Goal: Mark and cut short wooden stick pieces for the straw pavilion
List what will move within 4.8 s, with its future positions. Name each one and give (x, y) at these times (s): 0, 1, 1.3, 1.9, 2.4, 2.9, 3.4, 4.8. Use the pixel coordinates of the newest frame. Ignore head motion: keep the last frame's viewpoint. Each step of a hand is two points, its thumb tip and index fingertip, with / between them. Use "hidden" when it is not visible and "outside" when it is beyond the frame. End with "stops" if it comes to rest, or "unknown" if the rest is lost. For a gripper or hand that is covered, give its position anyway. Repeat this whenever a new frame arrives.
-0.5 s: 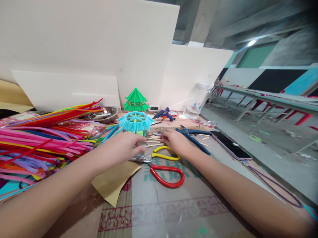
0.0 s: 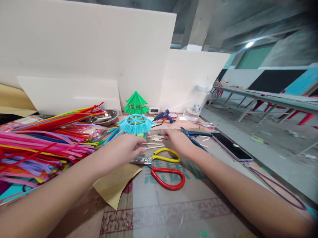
scissors with red and yellow handles: (154, 164) (154, 164) (154, 164) (154, 164) (158, 160) (175, 148) (174, 155) (174, 157)
thin wooden stick: hidden (162, 138) (156, 127) (143, 119) (141, 114) (142, 99) (159, 124) (160, 130)
left hand: (145, 148)/(147, 144) (156, 146)/(156, 153) (150, 137)/(152, 138) (144, 128)/(146, 126) (143, 121)/(144, 127) (138, 113)/(137, 124) (151, 132)/(150, 143) (153, 140)/(146, 152)
right hand: (166, 137)/(165, 139) (171, 130)/(168, 129) (167, 134)/(163, 125) (168, 170)/(156, 158) (169, 170)/(152, 151) (177, 156)/(165, 144) (176, 164)/(160, 149) (167, 162)/(162, 157)

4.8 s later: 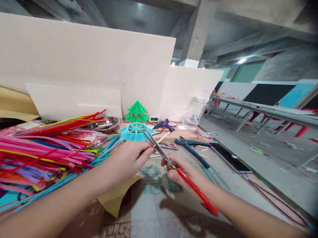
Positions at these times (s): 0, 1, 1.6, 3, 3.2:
scissors with red and yellow handles: (174, 167) (174, 177) (174, 179) (172, 180) hidden
thin wooden stick: (161, 139) (158, 146) (160, 148) (160, 149) hidden
left hand: (154, 149)/(146, 161) (152, 162)/(164, 148) (155, 166)/(168, 151) (153, 170)/(167, 154) (154, 174)/(169, 159)
right hand: (167, 172)/(162, 167) (172, 192)/(159, 179) (172, 195)/(155, 173) (164, 190)/(157, 183) unknown

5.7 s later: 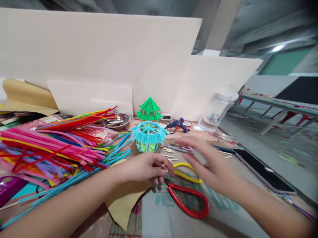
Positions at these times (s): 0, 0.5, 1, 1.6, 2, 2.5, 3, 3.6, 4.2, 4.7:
scissors with red and yellow handles: (171, 180) (171, 180) (171, 180) (171, 180) (171, 180) (171, 180) (171, 180) (171, 180) (181, 175) (186, 177)
thin wooden stick: hidden hidden hidden hidden hidden hidden (173, 164) (174, 147) (175, 134) (177, 134)
left hand: (168, 174)/(174, 175) (172, 179)/(177, 177) (173, 169)/(171, 162) (167, 171)/(165, 168) (152, 162)/(150, 164) (155, 167)/(152, 172) unknown
right hand: (182, 154)/(173, 143) (178, 164)/(173, 168) (227, 152)/(221, 148) (171, 172)/(167, 176) (170, 152)/(166, 153) (168, 155)/(168, 157) (182, 168)/(177, 163) (187, 193)/(175, 175) (194, 185)/(176, 164) unknown

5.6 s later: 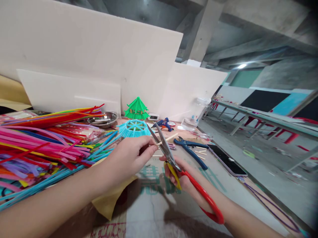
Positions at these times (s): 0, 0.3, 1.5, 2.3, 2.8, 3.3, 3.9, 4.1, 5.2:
scissors with red and yellow handles: (177, 168) (177, 170) (177, 172) (180, 183) (179, 184) (178, 184) (186, 169) (165, 172) (161, 174)
thin wooden stick: (167, 139) (168, 142) (167, 144) (163, 153) (164, 159) hidden hidden hidden hidden
left hand: (156, 146)/(156, 153) (156, 151)/(156, 156) (158, 153)/(153, 162) (161, 164)/(172, 155) (160, 176)/(174, 161) (160, 172)/(171, 159) (138, 143)/(150, 130) (147, 152)/(152, 148) (151, 157)/(162, 157)
right hand: (182, 179)/(162, 160) (182, 186)/(162, 161) (173, 181)/(162, 168) (183, 199)/(162, 182) unknown

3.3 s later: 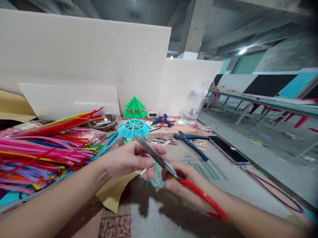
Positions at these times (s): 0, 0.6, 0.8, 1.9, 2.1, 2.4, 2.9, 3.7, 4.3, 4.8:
scissors with red and yellow handles: (176, 176) (185, 162) (166, 166) (163, 169) (163, 169) (163, 169) (163, 169) (164, 168) (168, 141) (165, 150)
thin wooden stick: hidden hidden hidden hidden hidden hidden hidden (147, 134) (141, 120) (152, 125)
left hand: (154, 165)/(165, 153) (133, 141)/(143, 127) (144, 149)/(149, 144) (152, 154)/(162, 153) unknown
right hand: (162, 186)/(161, 182) (176, 164)/(172, 154) (169, 175)/(161, 157) (202, 133)/(197, 133) (190, 141)/(186, 141) (178, 155)/(173, 154) (171, 163)/(168, 160) (180, 170)/(163, 162) (164, 147)/(158, 138) (164, 157)/(153, 146)

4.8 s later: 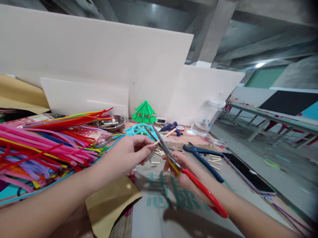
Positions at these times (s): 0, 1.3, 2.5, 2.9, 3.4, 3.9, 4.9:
scissors with red and yellow handles: (178, 166) (179, 170) (179, 175) (181, 178) (179, 183) (178, 188) (177, 187)
thin wooden stick: (166, 136) (167, 142) (166, 144) (166, 144) (162, 151) (164, 153) (159, 152)
left hand: (157, 146)/(156, 154) (154, 154)/(158, 160) (155, 156)/(148, 169) (159, 156)/(156, 147) (155, 169)/(168, 149) (159, 173)/(171, 156) (155, 165)/(168, 149)
right hand: (180, 178)/(164, 158) (179, 185)/(162, 162) (171, 181)/(163, 171) (174, 188)/(165, 178) unknown

